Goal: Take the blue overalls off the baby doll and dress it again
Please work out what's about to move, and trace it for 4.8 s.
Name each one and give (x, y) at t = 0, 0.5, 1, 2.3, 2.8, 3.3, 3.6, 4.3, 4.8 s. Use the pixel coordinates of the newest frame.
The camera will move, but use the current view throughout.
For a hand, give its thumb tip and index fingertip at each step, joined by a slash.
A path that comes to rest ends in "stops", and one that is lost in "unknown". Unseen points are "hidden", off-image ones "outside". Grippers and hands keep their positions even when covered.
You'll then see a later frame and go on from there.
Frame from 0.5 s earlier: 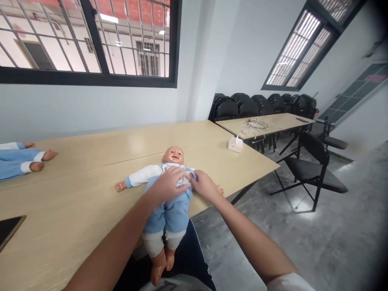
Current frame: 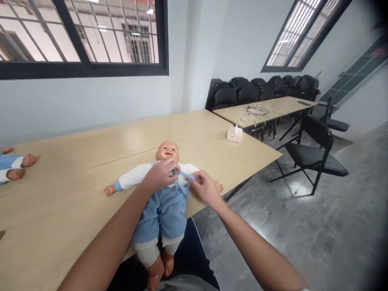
baby doll in white top: (165, 192) (165, 188) (167, 184) (165, 187) (167, 185) (168, 184) (169, 184) (172, 182) (168, 183)
blue doll overalls: (162, 207) (165, 203) (166, 200) (167, 204) (168, 202) (168, 199) (169, 199) (178, 197) (171, 193)
left hand: (175, 172)/(178, 172) (172, 171)/(177, 170) (172, 169)/(173, 170) (175, 182)/(183, 173) (178, 181)/(183, 171) (172, 168)/(173, 157) (172, 165)/(171, 156) (193, 177)/(195, 167) (154, 221)/(155, 215)
right hand: (189, 179)/(191, 180) (209, 183)/(219, 172) (185, 180)/(172, 173) (180, 157)/(180, 160) (176, 153)/(177, 157) (182, 171)/(182, 168) (188, 164)/(189, 161) (194, 174)/(194, 168) (187, 231)/(185, 211)

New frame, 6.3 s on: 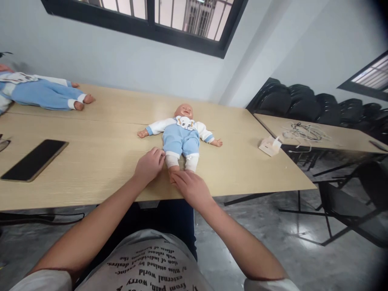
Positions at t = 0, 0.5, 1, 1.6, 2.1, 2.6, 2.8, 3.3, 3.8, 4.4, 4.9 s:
blue doll overalls: (181, 140) (181, 141) (182, 142) (181, 144) (180, 145) (180, 145) (181, 144) (182, 147) stops
left hand: (165, 155)/(164, 157) (165, 166)/(165, 167) (165, 170)/(165, 172) (165, 176)/(163, 180) (170, 171)/(169, 172) (172, 175)/(170, 177) (192, 190)/(191, 182) (192, 185)/(191, 185) (190, 189)/(193, 185) stops
right hand: (175, 182)/(170, 178) (178, 181)/(173, 172) (182, 179)/(178, 173) (176, 182)/(174, 177) (169, 187)/(166, 182) (180, 181)/(178, 175) (195, 162)/(193, 156) (192, 174)/(190, 174) (199, 171)/(196, 168) (199, 170)/(196, 172) (194, 177)/(193, 172)

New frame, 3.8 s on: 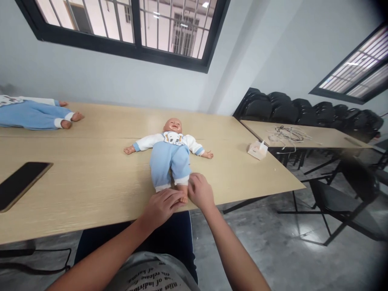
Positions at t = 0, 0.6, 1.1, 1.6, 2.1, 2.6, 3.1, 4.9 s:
left hand: (182, 202)/(184, 197) (181, 202)/(184, 197) (182, 203)/(186, 198) (186, 203)/(185, 200) (199, 154)/(198, 153) (202, 151)/(201, 152) (204, 155)/(208, 145) (157, 143)/(158, 146)
right hand: (190, 182)/(187, 178) (190, 180)/(187, 183) (185, 188)/(184, 183) (195, 175)/(194, 175) (200, 154)/(203, 148) (202, 155)/(205, 148) (208, 151)/(211, 146) unknown

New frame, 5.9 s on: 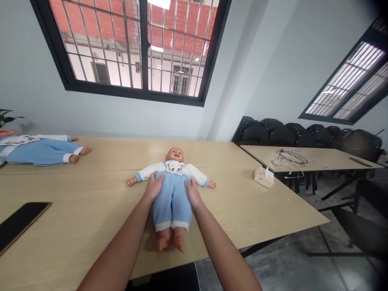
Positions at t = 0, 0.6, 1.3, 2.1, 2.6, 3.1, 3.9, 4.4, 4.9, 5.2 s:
baby doll in white top: (173, 184) (173, 181) (211, 155) (226, 153) stops
blue doll overalls: (173, 196) (169, 193) (205, 156) (218, 153) stops
right hand: (186, 180)/(186, 173) (165, 205)/(159, 195) (194, 154)/(194, 153) (192, 164)/(189, 160) (175, 189)/(169, 189) unknown

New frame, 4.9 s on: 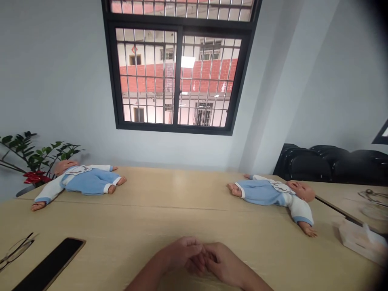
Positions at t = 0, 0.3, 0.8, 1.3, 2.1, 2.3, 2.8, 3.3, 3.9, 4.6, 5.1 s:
baby doll in white top: (273, 193) (273, 193) (273, 193) (272, 193) (271, 192) (272, 193) (267, 194) (237, 202) (213, 246) (210, 246) (209, 251)
blue doll overalls: (261, 192) (261, 192) (261, 192) (261, 192) (261, 192) (261, 193) (256, 193) (230, 206) (217, 275) (218, 280) (217, 286)
left hand: (202, 246)/(202, 256) (203, 247)/(201, 256) (202, 246)/(201, 254) (201, 245)/(201, 253) (202, 244)/(201, 252) (202, 245)/(201, 253) (201, 247)/(201, 254) (178, 216)/(179, 217) (194, 242)/(199, 236) (199, 214)/(202, 206) (197, 219)/(197, 216)
right hand: (209, 265)/(204, 269) (209, 265)/(204, 269) (229, 219)/(228, 225) (229, 196)/(235, 186) (232, 193)/(237, 190) (234, 196)/(238, 189) (232, 202)/(230, 198) (223, 246)/(216, 232) outside (209, 210)/(199, 204) (201, 214)/(196, 215)

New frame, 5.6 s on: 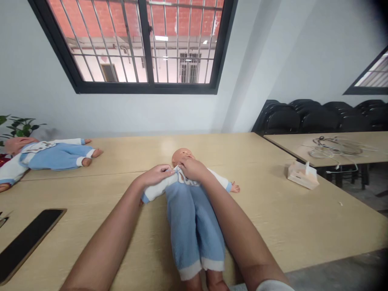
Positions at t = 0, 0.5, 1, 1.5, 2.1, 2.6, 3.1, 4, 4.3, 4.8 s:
baby doll in white top: (189, 196) (188, 197) (192, 183) (194, 183) (196, 180) (193, 179) (192, 179) (189, 184) (176, 188) (174, 190)
blue doll overalls: (192, 217) (193, 217) (194, 200) (194, 198) (196, 194) (192, 193) (190, 194) (188, 200) (178, 202) (174, 203)
left hand: (176, 171)/(171, 177) (174, 172)/(168, 173) (169, 193)/(175, 172) (168, 197)/(178, 164) (178, 182)/(183, 173) (177, 174)/(179, 175) unknown
right hand: (180, 164)/(179, 167) (178, 167)/(178, 169) (194, 153)/(193, 154) (198, 152)/(197, 155) (202, 152)/(202, 154) (199, 155)/(199, 156) (197, 156)/(197, 158) (186, 160)/(185, 163) (176, 162)/(174, 165) (182, 170)/(180, 172)

